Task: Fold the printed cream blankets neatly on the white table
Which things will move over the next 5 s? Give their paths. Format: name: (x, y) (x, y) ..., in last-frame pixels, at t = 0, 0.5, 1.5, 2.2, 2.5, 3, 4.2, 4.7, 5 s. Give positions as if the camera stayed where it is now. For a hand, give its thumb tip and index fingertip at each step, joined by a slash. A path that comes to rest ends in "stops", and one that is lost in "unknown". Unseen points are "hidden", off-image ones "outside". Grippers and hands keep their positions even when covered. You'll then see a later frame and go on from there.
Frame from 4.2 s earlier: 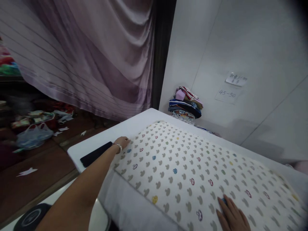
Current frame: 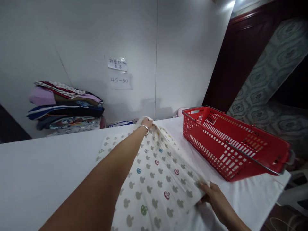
cream mushroom-print blanket: (152, 176) (155, 170) (150, 169) (146, 180) (147, 180) (146, 183) (143, 181) (142, 184) (141, 184)
right hand: (198, 180)/(198, 189) (203, 179)/(200, 177) unknown

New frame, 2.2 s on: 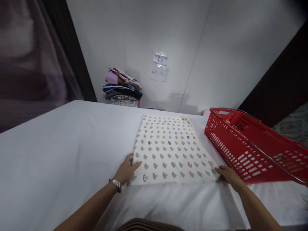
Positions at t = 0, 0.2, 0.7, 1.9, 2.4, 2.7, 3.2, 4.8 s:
cream mushroom-print blanket: (167, 148) (169, 147) (168, 148) (166, 147) (166, 147) (165, 147) (163, 146) (133, 155)
left hand: (140, 163)/(134, 155) (138, 187)/(136, 165) (125, 181)/(130, 174) (121, 183)/(127, 175) (122, 183)/(129, 174) (124, 177)/(131, 171) (121, 179)/(126, 174) (120, 204)/(125, 184)
right hand: (215, 167)/(217, 171) (216, 168)/(217, 170) (215, 170)/(217, 169) (210, 173)/(216, 175) unknown

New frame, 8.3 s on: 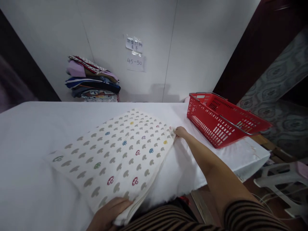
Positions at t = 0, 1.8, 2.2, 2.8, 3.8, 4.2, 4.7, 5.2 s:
cream mushroom-print blanket: (120, 149) (124, 125) (114, 57) (129, 123) (129, 132) stops
left hand: (122, 222)/(133, 204) (51, 67)/(50, 72) (10, 6)/(30, 22) (80, 153)/(88, 151) (83, 178)/(95, 164) (110, 162)/(120, 156) (121, 158)/(126, 154) (123, 164)/(130, 158)
right hand: (175, 134)/(175, 134) (177, 78)/(179, 78) (185, 55)/(186, 52) (174, 135)/(175, 134) (172, 150)/(171, 145) (155, 153)/(148, 151) (149, 155)/(143, 151) (153, 155)/(146, 152)

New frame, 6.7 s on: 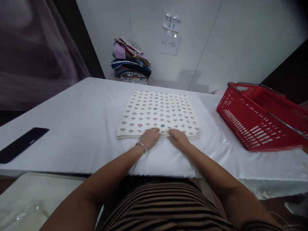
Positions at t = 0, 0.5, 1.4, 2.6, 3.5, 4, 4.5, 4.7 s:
right hand: (170, 137)/(169, 135) (171, 137)/(168, 134) (170, 138)/(168, 135) (168, 135)/(165, 135) (178, 138)/(173, 134) (197, 135)/(192, 130) (186, 138)/(184, 138) (183, 137)/(181, 137)

